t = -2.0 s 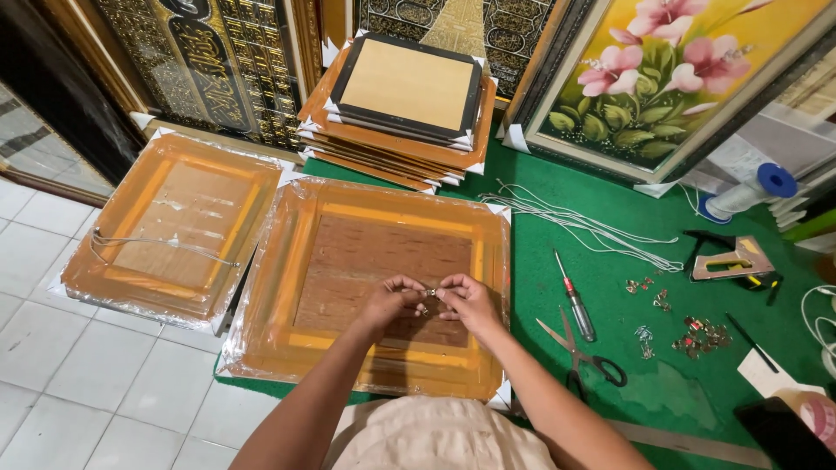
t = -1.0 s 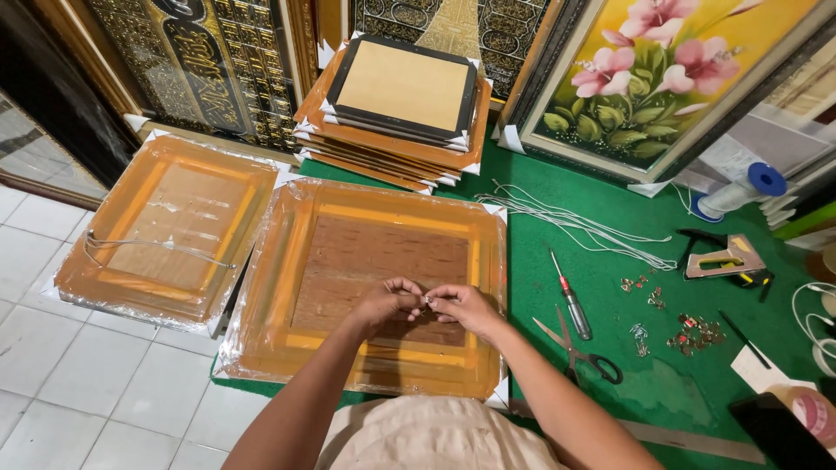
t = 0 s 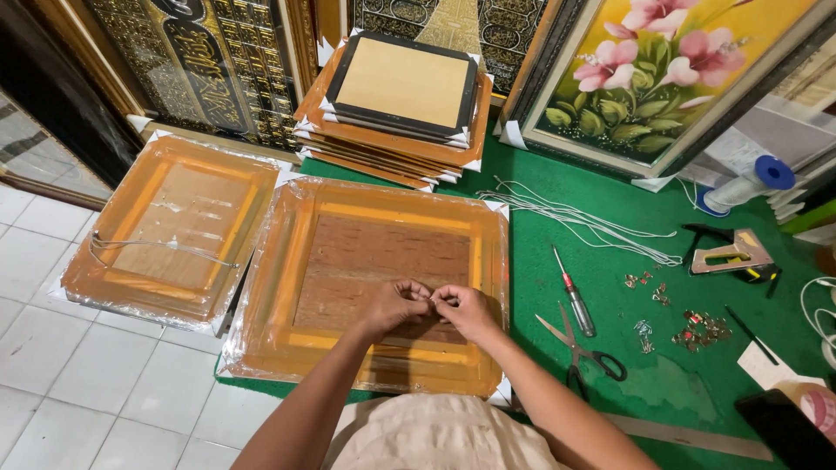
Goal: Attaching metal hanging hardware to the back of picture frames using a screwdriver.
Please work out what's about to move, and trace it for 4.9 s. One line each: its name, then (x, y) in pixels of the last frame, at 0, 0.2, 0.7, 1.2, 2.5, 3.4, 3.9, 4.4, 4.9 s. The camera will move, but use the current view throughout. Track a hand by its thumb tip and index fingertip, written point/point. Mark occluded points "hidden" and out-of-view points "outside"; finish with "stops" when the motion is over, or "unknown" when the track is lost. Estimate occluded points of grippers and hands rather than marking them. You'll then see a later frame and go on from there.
small metal ring hanger: (431, 299) (433, 301) (435, 299) (435, 298) (447, 292) (451, 283) stops
left hand: (431, 310)/(429, 296) (431, 309)/(431, 298) (432, 302)/(434, 298) (434, 307)/(433, 295) (406, 304)/(411, 300) (450, 285)/(456, 280) (449, 289)/(455, 284) (451, 292)/(455, 284) (450, 285)/(453, 277)
right hand: (433, 303)/(431, 301) (435, 302)/(433, 300) (438, 302)/(437, 299) (438, 300)/(438, 298) (447, 299)/(445, 286) (452, 287)/(452, 287) stops

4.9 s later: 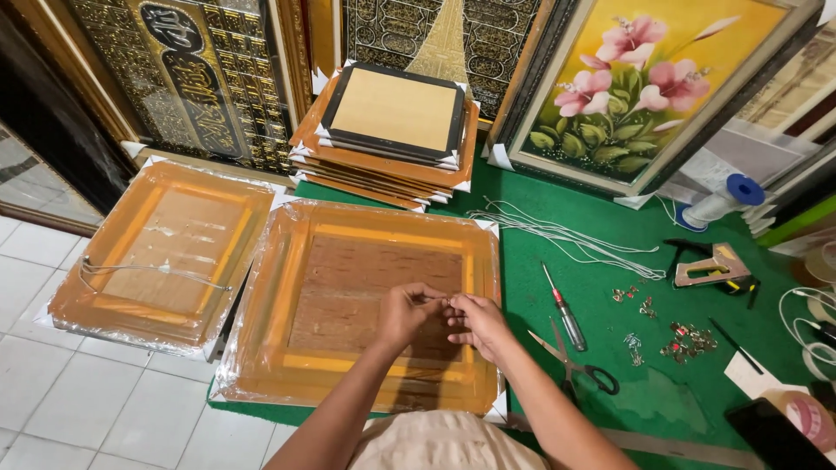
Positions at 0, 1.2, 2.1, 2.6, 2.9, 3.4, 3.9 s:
small metal ring hanger: (447, 300) (440, 312) stops
left hand: (445, 302)/(449, 294) (411, 337)/(418, 335) (432, 320)/(429, 302) (434, 315)/(430, 297) (440, 314)/(434, 298) (440, 316)/(440, 302) (436, 310)/(426, 295)
right hand: (449, 301)/(445, 301) (455, 312)/(448, 303) (442, 316)/(437, 308) stops

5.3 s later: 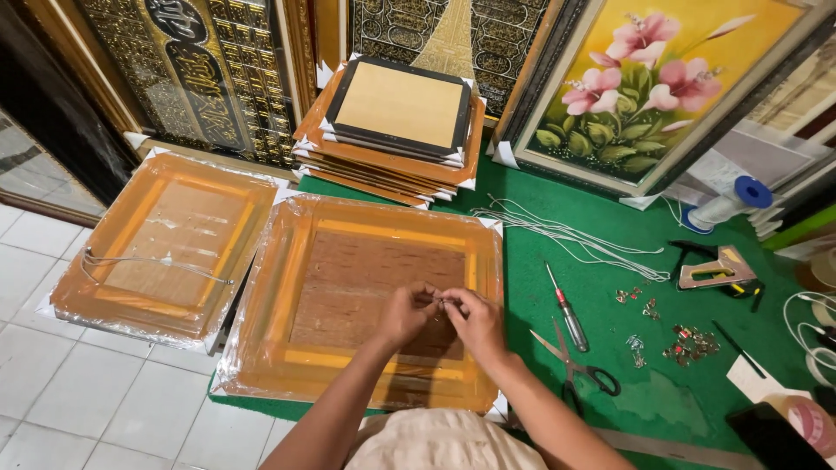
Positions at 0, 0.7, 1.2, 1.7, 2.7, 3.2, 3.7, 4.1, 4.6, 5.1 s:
small metal ring hanger: (439, 299) (440, 302) (444, 301) (425, 308) (428, 301) (432, 295) (438, 297) (425, 298) (412, 296) (417, 296)
left hand: (437, 305)/(442, 294) (440, 308)/(439, 296) (431, 308)/(430, 299) (414, 302)/(416, 302) (422, 302)/(423, 300) (428, 304)/(427, 293) (436, 303)/(432, 299) (419, 299)/(413, 288) (402, 300)/(390, 287) (411, 302)/(399, 290)
right hand: (447, 305)/(443, 296) (447, 306)/(449, 297) (453, 305)/(454, 293) (432, 317)/(430, 304) (437, 304)/(429, 294) (439, 302)/(437, 286) (446, 295)/(459, 297) (434, 300)/(445, 293) (438, 320)/(439, 316) (439, 298)/(439, 302)

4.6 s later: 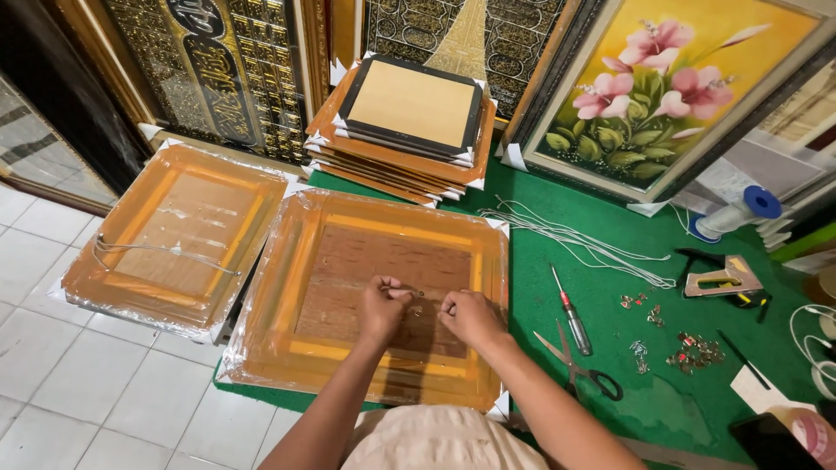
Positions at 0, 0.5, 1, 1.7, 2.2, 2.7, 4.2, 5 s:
right hand: (442, 317)/(443, 313) (444, 295)/(444, 299) (442, 293)/(443, 286) (439, 296)/(440, 281) (436, 304)/(433, 291) (423, 322)/(424, 314) (430, 300)/(427, 291) (433, 299)/(431, 293)

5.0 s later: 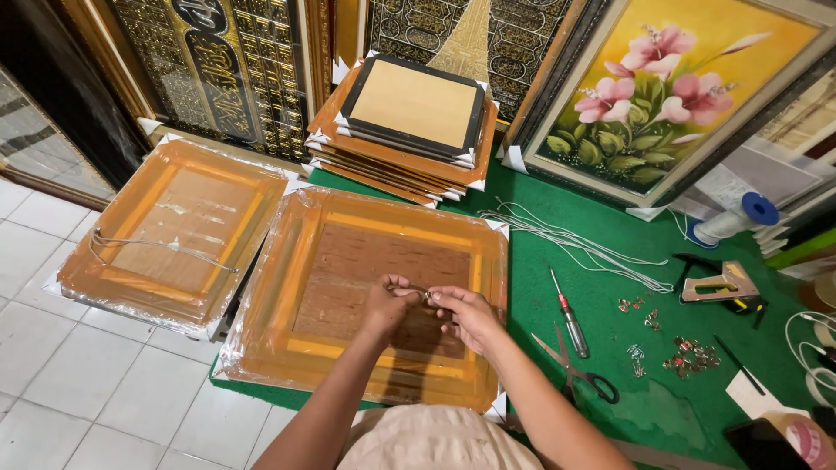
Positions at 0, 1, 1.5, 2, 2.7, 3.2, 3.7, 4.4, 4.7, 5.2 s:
small metal ring hanger: (426, 295) (425, 297) (429, 297) (428, 299) (425, 297) (428, 300) (435, 297) (472, 328) (511, 346) (556, 361)
left hand: (419, 298)/(409, 286) (421, 301)/(409, 284) (419, 300)/(409, 284) (423, 303)/(406, 281) (416, 297)/(402, 281) (431, 302)/(433, 288) (433, 301)/(435, 289) (474, 333)/(467, 309) (510, 350)/(511, 337) (558, 363)/(562, 361)
right hand: (433, 297)/(431, 291) (434, 302)/(426, 295) (432, 299)/(427, 302) (430, 302)/(426, 305) (432, 296)/(426, 300) (432, 297)/(428, 301) (438, 306)/(434, 303) (480, 331)/(475, 329) (547, 364)/(540, 358) (677, 380)/(672, 370)

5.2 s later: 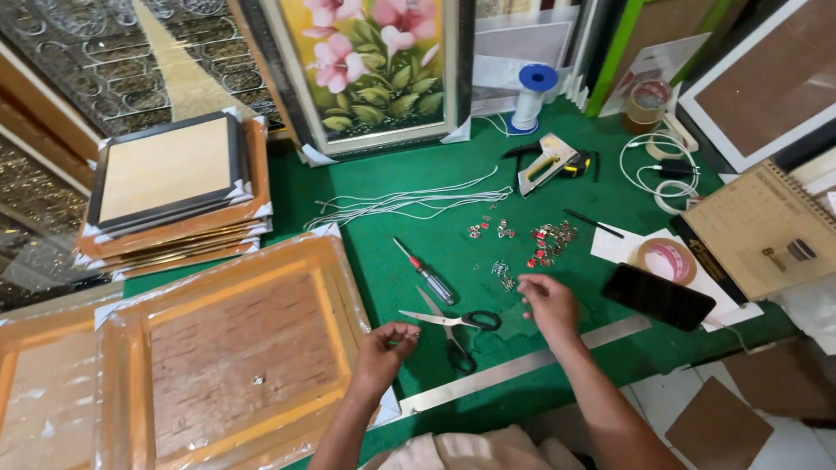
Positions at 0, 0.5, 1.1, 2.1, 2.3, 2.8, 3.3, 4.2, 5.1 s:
small metal ring hanger: (413, 336) (421, 306) (435, 300) (352, 355) (308, 392) (252, 436) (239, 447) (243, 442) (357, 354)
small screw: hidden hidden (509, 257) (400, 316) (318, 377) (249, 437) (229, 451) (242, 442) (362, 353)
left hand: (415, 335)/(419, 331) (423, 306)/(425, 302) (435, 304)/(436, 296) (348, 364)/(347, 356) (307, 398)/(307, 394) (261, 440)/(255, 429) (248, 448)/(251, 434) (246, 446)/(241, 433) (362, 361)/(349, 352)
right hand: (523, 286)/(519, 279) (504, 267)/(504, 262) (508, 253)/(511, 260) (409, 314)/(408, 306) (319, 377)/(318, 370) (252, 443)/(254, 432) (231, 455)/(226, 446) (247, 440)/(246, 433) (370, 354)/(365, 348)

